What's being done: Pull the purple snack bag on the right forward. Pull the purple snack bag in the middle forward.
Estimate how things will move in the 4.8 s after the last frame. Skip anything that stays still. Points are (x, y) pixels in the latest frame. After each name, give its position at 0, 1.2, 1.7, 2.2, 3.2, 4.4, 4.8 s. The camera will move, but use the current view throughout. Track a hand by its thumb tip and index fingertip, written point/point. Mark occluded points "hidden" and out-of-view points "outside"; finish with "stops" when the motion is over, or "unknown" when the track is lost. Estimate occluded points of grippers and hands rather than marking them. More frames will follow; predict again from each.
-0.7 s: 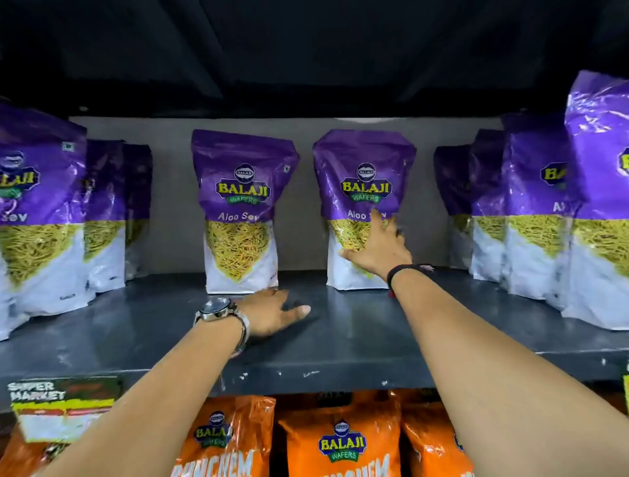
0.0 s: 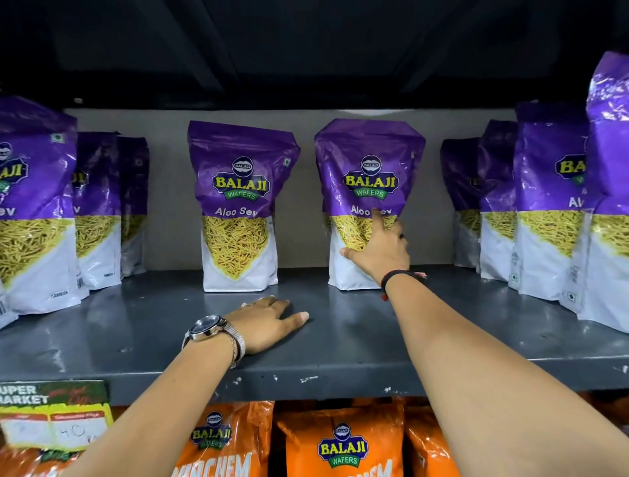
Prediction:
purple Balaji Aloo Sev bag: (368, 205) (395, 204) (408, 204) stops
left hand: (306, 314)/(291, 299) (306, 317)/(287, 300) (306, 316)/(289, 303) (305, 316)/(290, 302) (145, 314)/(148, 304) stops
right hand: (343, 248)/(376, 208) (361, 270)/(410, 207) (364, 278)/(423, 205) (361, 278)/(424, 205) (187, 241)/(206, 188) (206, 250)/(237, 207) (195, 256)/(230, 204)

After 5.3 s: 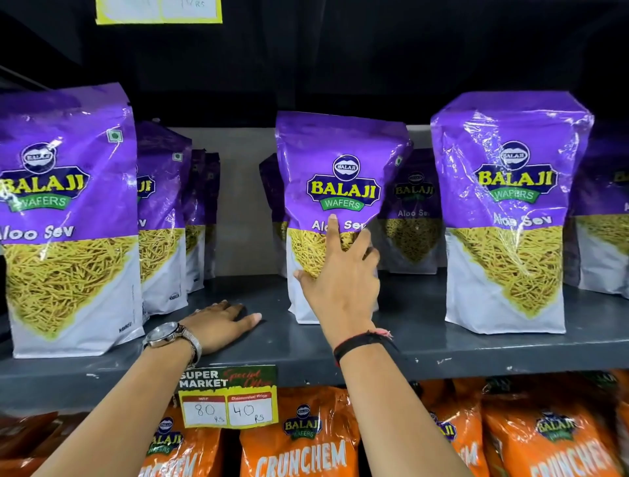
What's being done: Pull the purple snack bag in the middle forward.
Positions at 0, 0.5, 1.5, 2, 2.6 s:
purple Balaji Aloo Sev bag: (339, 217) (341, 218) (351, 221) (352, 221) (346, 219)
right hand: (301, 266)/(336, 213) (297, 271)/(340, 213) (296, 282)/(347, 214) (290, 286)/(354, 214) (302, 283)/(338, 232)

